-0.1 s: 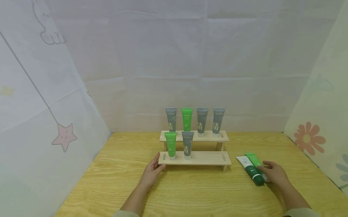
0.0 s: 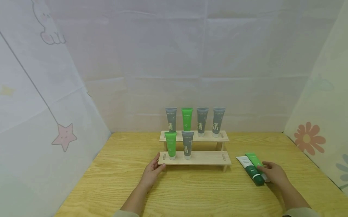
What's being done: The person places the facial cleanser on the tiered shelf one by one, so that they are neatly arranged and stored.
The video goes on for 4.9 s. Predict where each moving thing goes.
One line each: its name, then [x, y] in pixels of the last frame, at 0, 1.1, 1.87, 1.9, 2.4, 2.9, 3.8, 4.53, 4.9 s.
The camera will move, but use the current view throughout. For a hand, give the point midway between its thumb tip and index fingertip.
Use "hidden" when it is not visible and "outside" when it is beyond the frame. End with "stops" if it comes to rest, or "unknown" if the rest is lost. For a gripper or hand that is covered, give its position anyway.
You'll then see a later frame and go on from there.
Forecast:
light green cleanser tube: [257, 165] [259, 158] [258, 148] [258, 147] [249, 144] [233, 144] [211, 145] [203, 145] [203, 145]
right hand: [256, 164] [259, 157] [256, 150] [255, 150] [246, 146] [229, 145] [207, 145] [200, 146] [200, 146]

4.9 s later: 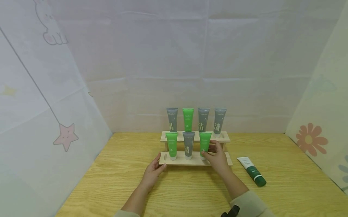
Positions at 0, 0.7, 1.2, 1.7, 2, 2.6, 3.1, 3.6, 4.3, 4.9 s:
white and dark green cleanser tube: [252, 171] [252, 171] [252, 171] [252, 171] [252, 171] [251, 171] [251, 171] [250, 170] [249, 160] [246, 152]
right hand: [201, 146] [213, 146] [228, 147] [242, 152] [248, 156] [251, 163] [247, 166] [246, 167] [247, 158] [243, 151]

